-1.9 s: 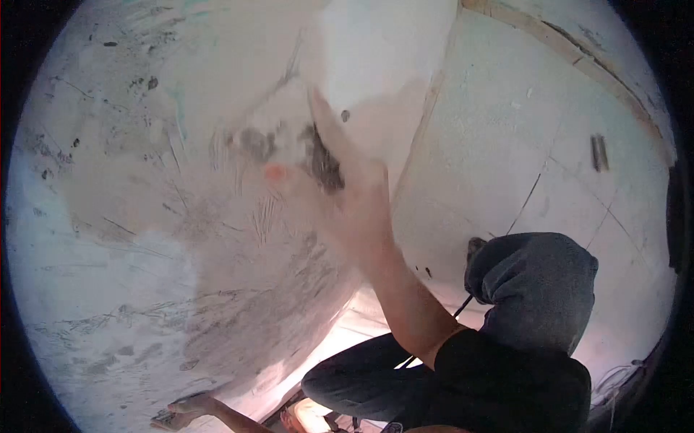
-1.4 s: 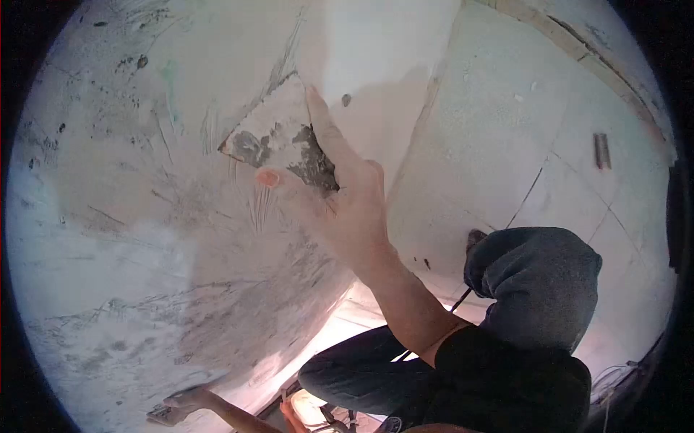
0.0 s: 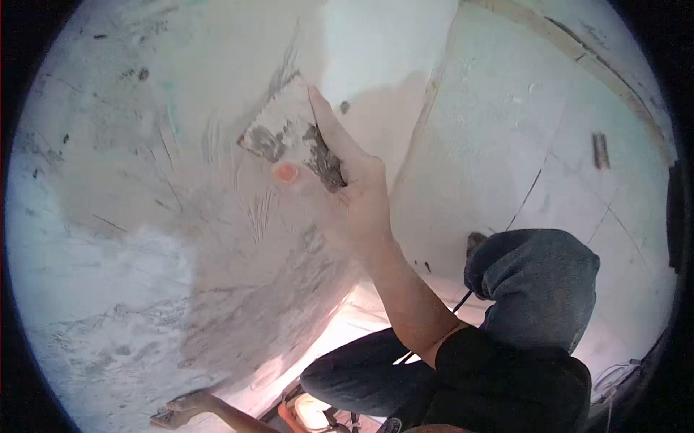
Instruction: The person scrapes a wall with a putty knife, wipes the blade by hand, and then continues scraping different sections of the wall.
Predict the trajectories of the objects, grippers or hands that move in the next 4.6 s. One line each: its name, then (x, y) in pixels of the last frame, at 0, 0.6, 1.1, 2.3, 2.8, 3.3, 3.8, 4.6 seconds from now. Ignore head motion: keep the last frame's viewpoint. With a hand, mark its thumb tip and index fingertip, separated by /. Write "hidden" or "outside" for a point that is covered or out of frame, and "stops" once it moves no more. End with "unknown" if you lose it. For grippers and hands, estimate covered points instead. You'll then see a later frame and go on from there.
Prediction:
metal putty knife with plaster-stained blade: (291, 131) (289, 120) (293, 109) (405, 201) (363, 243) (354, 315) (344, 317) (320, 329)
left hand: (168, 405)/(152, 417) (166, 406)/(152, 417) (164, 401)/(152, 417) (164, 402)/(149, 413) (238, 380)/(200, 396) (331, 314)/(347, 299) (312, 321)/(336, 302) (295, 330)/(320, 314)
right hand: (269, 169)/(318, 91) (271, 161)/(321, 85) (276, 145)/(321, 79) (428, 209)/(385, 196) (353, 254)/(358, 234) (353, 319)/(351, 306) (352, 316)/(340, 307) (348, 298)/(343, 294)

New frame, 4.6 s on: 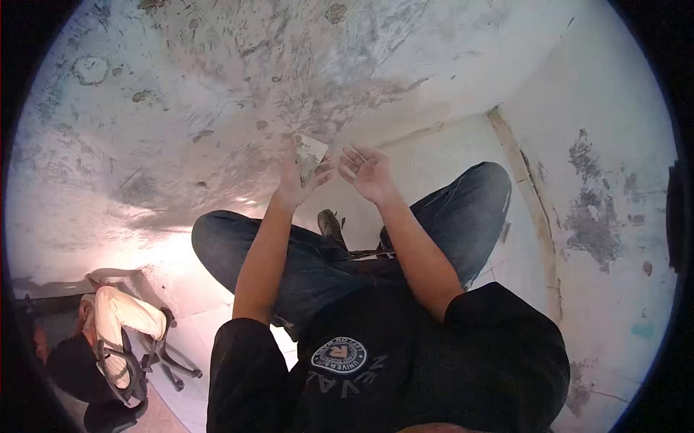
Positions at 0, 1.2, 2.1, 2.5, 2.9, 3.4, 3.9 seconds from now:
metal putty knife with plaster-stained blade: (309, 155) (332, 151) (467, 62) (454, 59) (454, 59) (454, 62) (444, 62)
left hand: (291, 136)/(322, 144) (330, 148)/(337, 162) unknown
right hand: (364, 146)/(349, 147) (332, 156)/(323, 159) (461, 61)/(479, 69) (448, 61)/(465, 66) (448, 61)/(464, 66) (447, 61)/(466, 66) (438, 65)/(454, 69)

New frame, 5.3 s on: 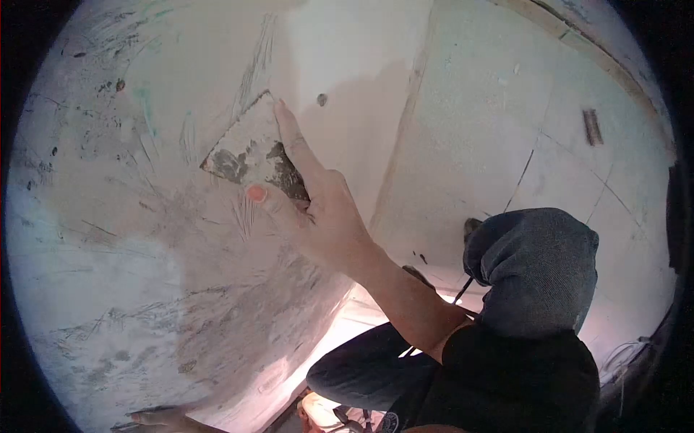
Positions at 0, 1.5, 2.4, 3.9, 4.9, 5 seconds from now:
metal putty knife with plaster-stained blade: (255, 152) (254, 122) (261, 176) (267, 129) (384, 282) (383, 273)
left hand: (134, 420)/outside (127, 415)/(109, 427) (128, 416)/(110, 430) (126, 413)/(111, 431) (248, 384)/(224, 395) (305, 356)/(284, 355)
right hand: (253, 189)/(285, 115) (249, 160)/(294, 95) (256, 214)/(306, 127) (272, 167)/(309, 97) (398, 255)/(380, 271) (385, 246)/(375, 259)

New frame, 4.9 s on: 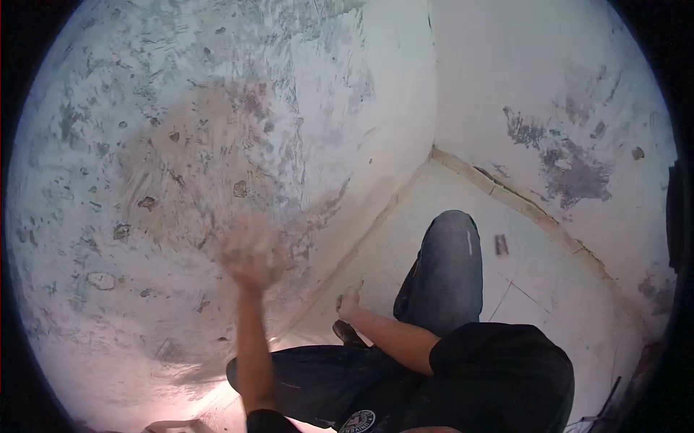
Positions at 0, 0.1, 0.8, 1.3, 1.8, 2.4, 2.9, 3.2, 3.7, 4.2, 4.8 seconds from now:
metal putty knife with plaster-stained blade: (342, 300) (343, 293) (291, 301) (309, 290) (315, 283) (323, 274) (340, 269) (332, 270) (323, 287) (314, 285) (305, 282)
left hand: (274, 243)/(262, 227) (304, 273)/(297, 258) (271, 291)/(287, 284) (299, 281)/(312, 285) (328, 281)/(293, 276) (329, 285)/(296, 266) (377, 310)/(363, 284) (350, 294)/(330, 275) (283, 297)/(297, 284) (287, 293)/(310, 280) (300, 287)/(310, 287)
right hand: (361, 277)/(341, 290) (355, 267)/(341, 281) (314, 303)/(314, 278) (328, 264)/(302, 277) (325, 272)/(307, 277) (339, 252)/(312, 260) (354, 250)/(325, 257) (348, 255)/(318, 267) (323, 277)/(317, 270) (305, 304)/(304, 285) (311, 289)/(312, 284)

